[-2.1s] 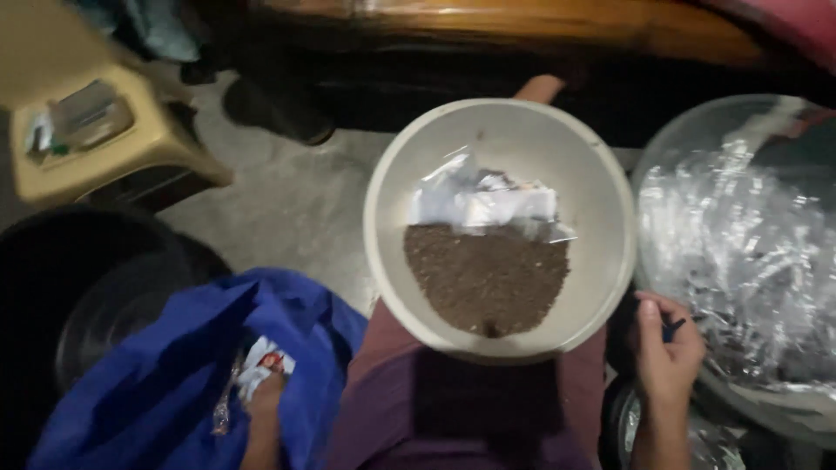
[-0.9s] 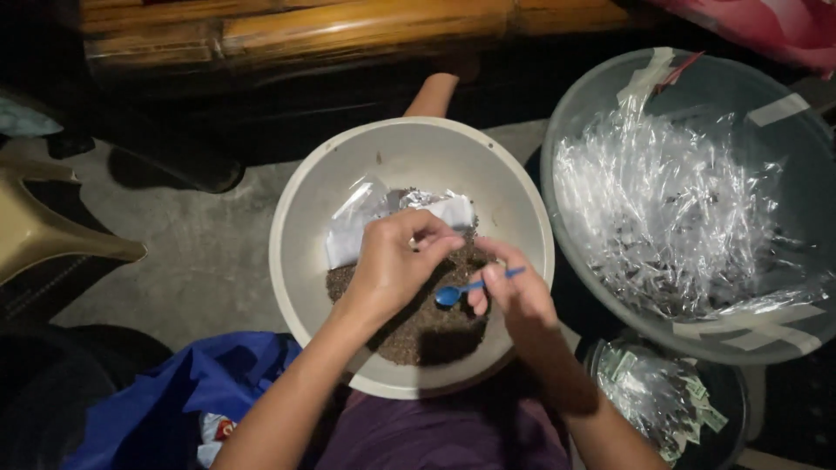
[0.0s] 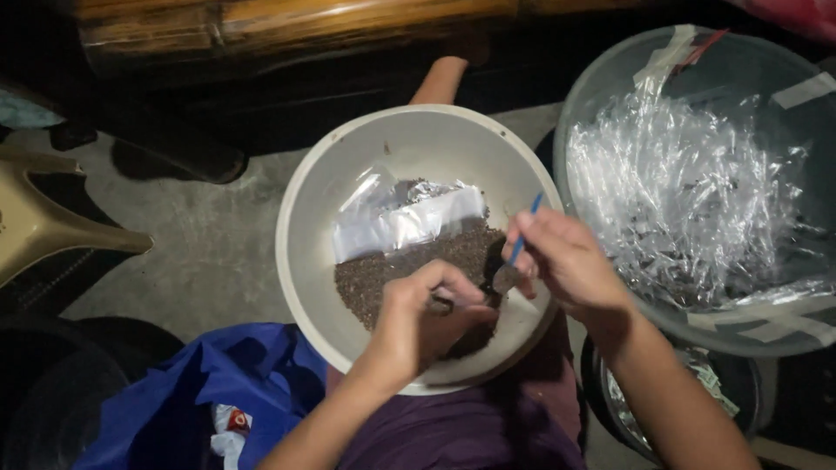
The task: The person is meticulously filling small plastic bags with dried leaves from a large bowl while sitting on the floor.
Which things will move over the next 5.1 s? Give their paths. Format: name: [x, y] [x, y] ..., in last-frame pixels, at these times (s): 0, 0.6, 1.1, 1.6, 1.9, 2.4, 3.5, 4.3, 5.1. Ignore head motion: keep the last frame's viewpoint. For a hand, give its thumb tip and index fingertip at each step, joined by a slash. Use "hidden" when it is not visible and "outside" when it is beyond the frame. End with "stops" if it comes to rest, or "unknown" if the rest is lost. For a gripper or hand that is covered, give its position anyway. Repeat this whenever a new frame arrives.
small blue plastic spoon: [519, 244] hidden hidden [509, 241] [522, 265] hidden [592, 264] [472, 267] [484, 289]
small clear plastic bag: [464, 313] [462, 243] [465, 239] [484, 278] [478, 267] [459, 251] hidden hidden hidden
small clear plastic bag: hidden hidden hidden hidden hidden hidden [471, 248] [442, 291] [448, 265]
left hand: [495, 315]/[478, 296] [509, 255]/[467, 220] [419, 219]/[423, 216] [476, 266]/[492, 264] [474, 279]/[471, 261] [440, 219]/[443, 224] [463, 236]/[470, 223] [464, 297]/[429, 281] [500, 272]/[473, 229]
right hand: [521, 215]/[508, 236] [431, 308]/[422, 284] [516, 259]/[506, 261] [487, 235]/[492, 240] [480, 260]/[477, 255] [471, 272]/[469, 281] [618, 236]/[585, 242] [471, 253]/[473, 282] [478, 295]/[464, 256]

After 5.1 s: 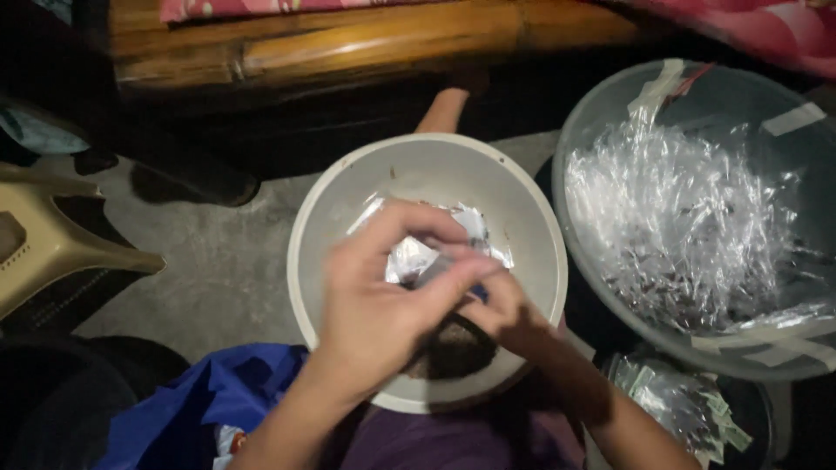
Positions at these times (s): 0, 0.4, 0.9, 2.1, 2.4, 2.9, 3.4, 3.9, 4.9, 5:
small blue plastic spoon: [479, 291] hidden hidden [515, 281] [511, 276] [564, 271] [615, 266] [569, 265] [477, 265] [480, 262]
small clear plastic bag: [441, 268] [484, 236] [441, 280] [470, 283] [475, 275] hidden hidden hidden hidden hidden
small clear plastic bag: hidden hidden hidden hidden hidden hidden [475, 261] [462, 264] [447, 326] [448, 329]
left hand: [490, 272]/[463, 230] [459, 250]/[451, 229] [431, 225]/[440, 221] [467, 279]/[461, 269] [484, 294]/[475, 272] [460, 189]/[461, 190] [482, 252]/[484, 244] [455, 278]/[453, 263] [455, 313]/[429, 301] [459, 316]/[436, 304]
right hand: [473, 297]/[459, 260] [561, 229]/[542, 216] [465, 314]/[455, 320] [497, 283]/[482, 291] [480, 267]/[481, 257] [586, 250]/[588, 250] [642, 235]/[608, 239] [464, 262]/[451, 242] [479, 248]/[472, 266] [484, 241]/[477, 259]

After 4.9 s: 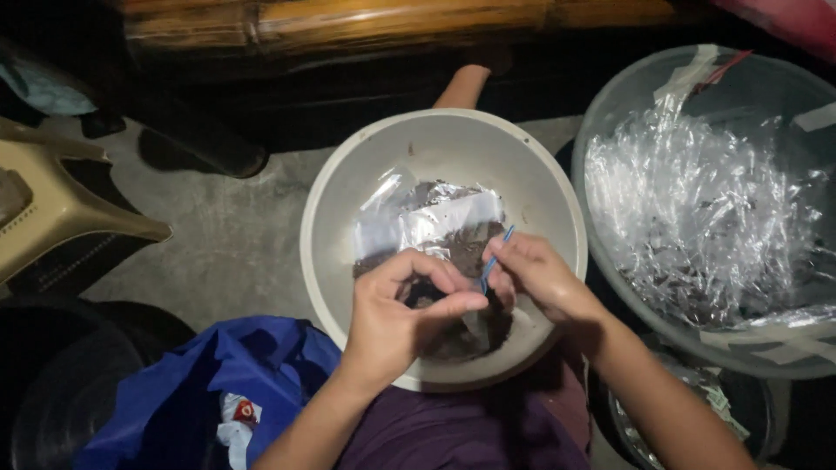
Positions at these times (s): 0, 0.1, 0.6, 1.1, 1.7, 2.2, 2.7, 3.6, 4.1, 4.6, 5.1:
small blue plastic spoon: [494, 260] [497, 257] [494, 274] [495, 268] [497, 263] [595, 213] [557, 227] [510, 245] [528, 260] hidden hidden
small clear plastic bag: [470, 320] [470, 323] [454, 256] [455, 284] [456, 317] [484, 319] [504, 266] [475, 271] [482, 275] [468, 241] hidden
left hand: [479, 307]/[453, 294] [482, 311]/[458, 297] [443, 242]/[441, 202] [487, 275]/[505, 261] [477, 294]/[446, 277] [513, 280]/[498, 251] [531, 282]/[509, 227] [474, 245]/[486, 244] [487, 281]/[485, 265] [417, 151]/[412, 168] [499, 268]/[497, 263]
right hand: [496, 243]/[488, 260] [503, 236]/[494, 254] [522, 258]/[490, 228] [474, 274]/[455, 249] [497, 244]/[490, 265] [584, 229]/[560, 224] [527, 245]/[523, 244] [482, 239]/[485, 243] [497, 260]/[492, 275] [506, 288]/[503, 289] [701, 240]/[717, 225]

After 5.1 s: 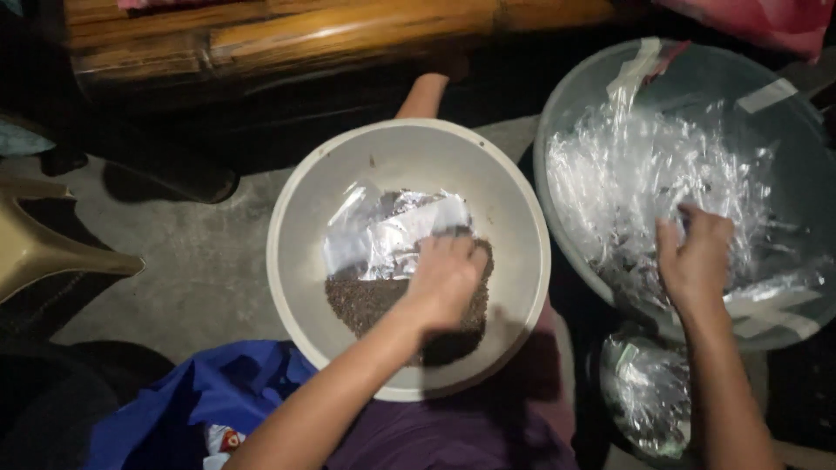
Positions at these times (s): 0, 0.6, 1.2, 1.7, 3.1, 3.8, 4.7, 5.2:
small blue plastic spoon: hidden hidden [487, 247] hidden [475, 230] [506, 266] [482, 309] [497, 258]
small clear plastic bag: hidden hidden [440, 310] [449, 254] [467, 271] [471, 274] [450, 296] [465, 257]
left hand: [472, 267]/[469, 262] [477, 255]/[486, 240] [471, 313]/[450, 300] [469, 249]/[444, 219] [461, 261]/[476, 260] [451, 265]/[449, 257] [443, 259]/[453, 238] [460, 265]/[474, 260]
right hand: [664, 223]/[678, 208] [467, 268]/[443, 245] [489, 222]/[481, 242] [486, 302]/[447, 273] [475, 232]/[472, 231] [474, 266]/[471, 250] [430, 306]/[434, 286] [463, 261]/[469, 252]

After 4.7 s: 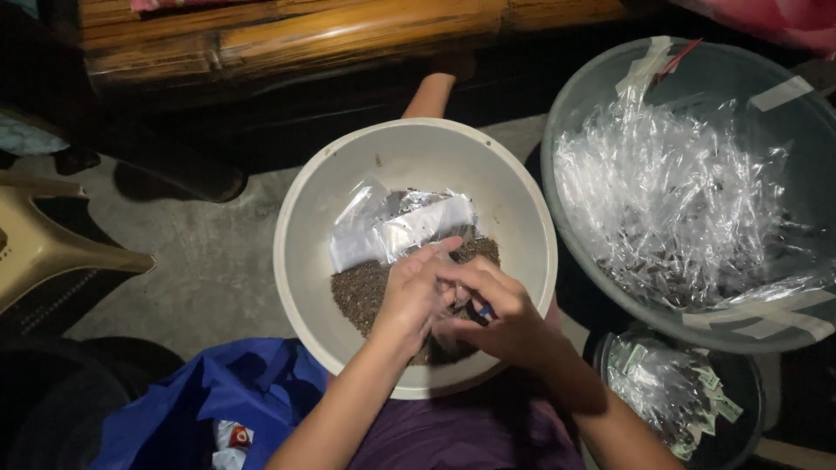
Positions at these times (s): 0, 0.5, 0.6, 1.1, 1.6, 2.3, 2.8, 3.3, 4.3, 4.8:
small blue plastic spoon: [485, 311] [500, 260] [497, 263] [514, 279] [583, 256] [668, 228] [463, 234] [486, 240] [575, 200] [530, 223]
small clear plastic bag: [453, 298] [468, 258] [467, 259] [447, 254] [650, 222] hidden hidden hidden hidden hidden
small clear plastic bag: hidden hidden hidden hidden hidden [444, 237] [417, 245] [436, 329] [503, 224] [426, 287]
left hand: [446, 261]/[456, 240] [463, 266]/[477, 262] [464, 279]/[468, 283] [406, 211]/[410, 222] [476, 232]/[482, 220] [443, 221]/[448, 210] [427, 270]/[406, 253] [463, 312]/[444, 296] [447, 249]/[455, 264] [427, 239]/[429, 226]
right hand: [433, 307]/[437, 287] [466, 263]/[472, 254] [463, 272]/[475, 250] [474, 274]/[471, 272] [651, 232]/[656, 228] [658, 218]/[633, 227] [450, 256]/[440, 251] [489, 217]/[479, 234] [535, 188]/[532, 206] [432, 319]/[422, 316]

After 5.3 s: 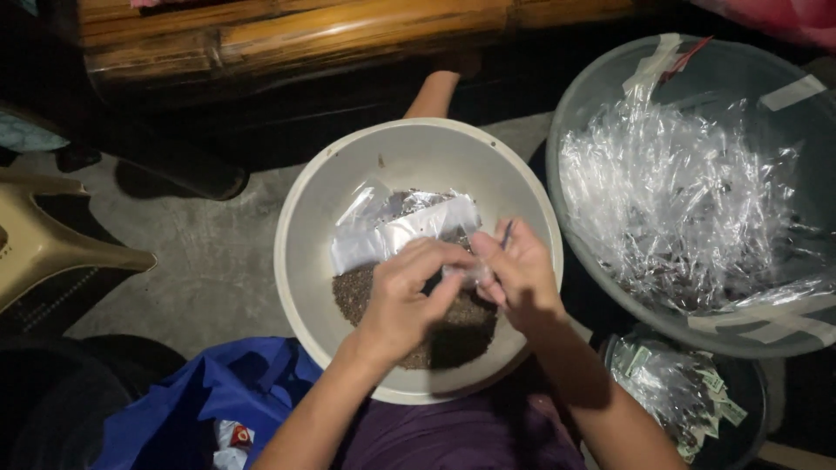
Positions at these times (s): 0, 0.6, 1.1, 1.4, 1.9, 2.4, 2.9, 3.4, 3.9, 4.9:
small blue plastic spoon: [506, 238] [505, 272] [505, 270] [505, 269] [505, 267] [462, 264] [512, 247] hidden hidden [516, 264]
small clear plastic bag: [470, 273] [454, 284] [452, 236] [651, 231] hidden hidden hidden hidden hidden hidden
small clear plastic bag: hidden hidden hidden hidden hidden [379, 313] [458, 312] [457, 274] [430, 294] [477, 262]
left hand: [466, 268]/[475, 263] [464, 282]/[462, 265] [385, 137]/[390, 142] [465, 236]/[466, 232] [476, 243]/[475, 237] [407, 284]/[340, 264] [493, 303]/[471, 262] [499, 286]/[482, 233] [423, 234]/[436, 226] [477, 275]/[474, 262]
right hand: [482, 233]/[490, 239] [475, 287]/[476, 274] [510, 274]/[513, 276] [654, 236]/[663, 229] [522, 250]/[507, 222] [457, 262]/[457, 273] [521, 237]/[505, 245] [466, 284]/[457, 257] [443, 309]/[436, 314] [482, 262]/[482, 239]

